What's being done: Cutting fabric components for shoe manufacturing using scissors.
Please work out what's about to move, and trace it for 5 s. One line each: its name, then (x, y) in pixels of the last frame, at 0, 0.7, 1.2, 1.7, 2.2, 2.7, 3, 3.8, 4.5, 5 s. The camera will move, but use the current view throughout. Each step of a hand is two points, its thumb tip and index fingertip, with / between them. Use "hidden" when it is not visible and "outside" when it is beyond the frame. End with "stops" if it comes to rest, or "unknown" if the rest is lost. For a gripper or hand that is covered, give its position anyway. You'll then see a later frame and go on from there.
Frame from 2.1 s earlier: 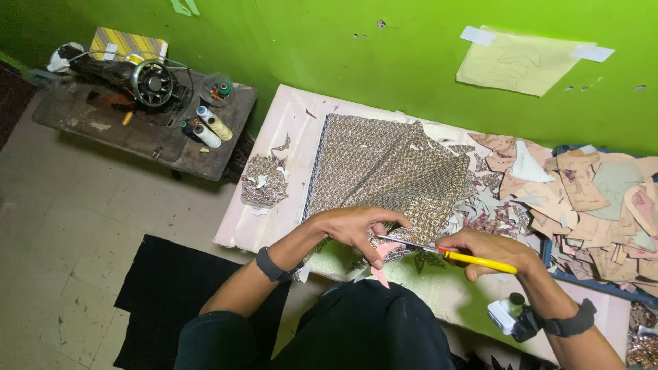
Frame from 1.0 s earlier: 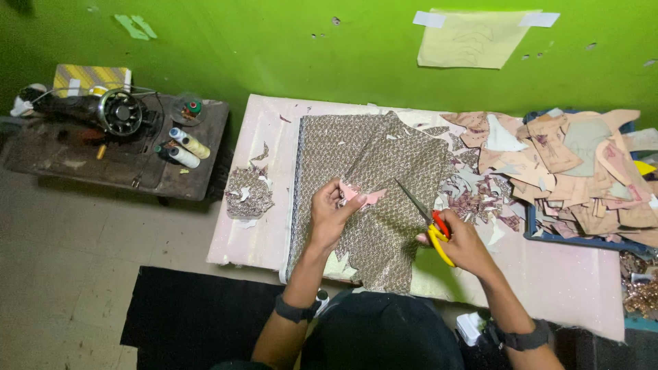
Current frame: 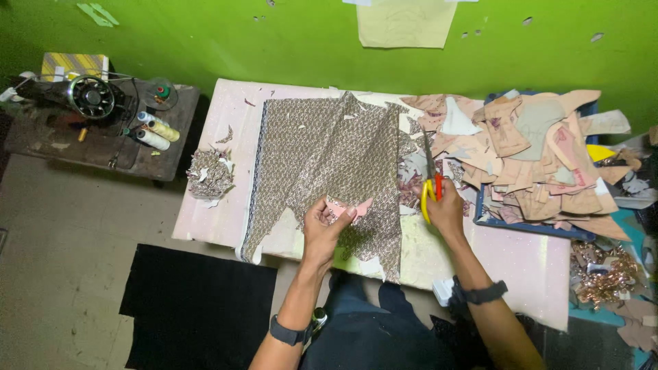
scissors with yellow and red handles: (431, 182) (541, 203) (543, 187) (532, 183) (522, 184) (521, 181) (502, 190) (509, 185) (501, 189) (485, 192)
pink template with patterned fabric piece: (347, 210) (476, 210) (485, 200) (476, 193) (471, 193) (464, 194) (457, 202) (465, 201) (464, 198) (452, 196)
left hand: (352, 211)/(347, 205) (474, 216)/(466, 203) (465, 195)/(461, 181) (455, 185)/(449, 190) (450, 186)/(446, 177) (444, 197)/(448, 174) (451, 208)/(446, 197) (457, 213)/(470, 192) (451, 201)/(454, 189) (454, 213)/(454, 195)
right hand: (416, 190)/(435, 190) (491, 214)/(515, 209) (501, 201)/(523, 195) (489, 196)/(513, 189) (484, 195)/(505, 183) (484, 190)/(505, 183) (477, 195)/(490, 183) (479, 190)/(495, 181) (477, 195)/(491, 185) (466, 200)/(482, 188)

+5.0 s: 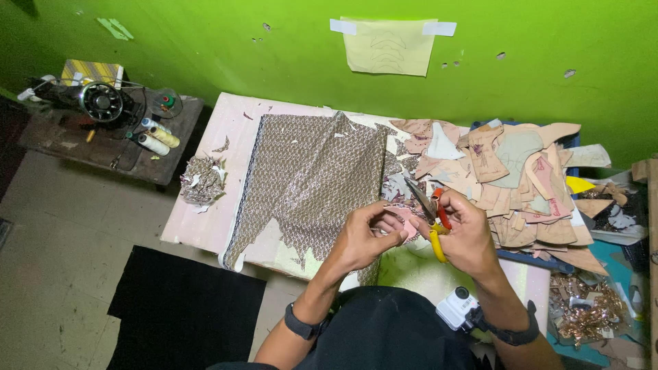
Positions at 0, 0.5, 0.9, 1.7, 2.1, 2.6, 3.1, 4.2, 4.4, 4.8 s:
scissors with yellow and red handles: (432, 217) (432, 216) (432, 216) (442, 232) (421, 247) stops
pink template with patterned fabric piece: (402, 219) (395, 210) (396, 210) (365, 188) (369, 191) (371, 194) (373, 195) (369, 194) (373, 196) (374, 196)
left hand: (402, 235)/(405, 218) (402, 221)/(402, 206) (405, 226)/(402, 208) (377, 202)/(369, 187) (382, 204)/(370, 186) (387, 206)/(376, 191) (387, 209)/(374, 193) (384, 209)/(374, 192) (387, 211)/(377, 192) (390, 211)/(380, 194)
right hand: (415, 224)/(430, 213) (415, 223)/(430, 213) (416, 223)/(430, 212) (429, 244)/(441, 236) (413, 258)/(422, 256) (407, 252)/(413, 252) (404, 251)/(408, 255) (404, 253)/(418, 253) stops

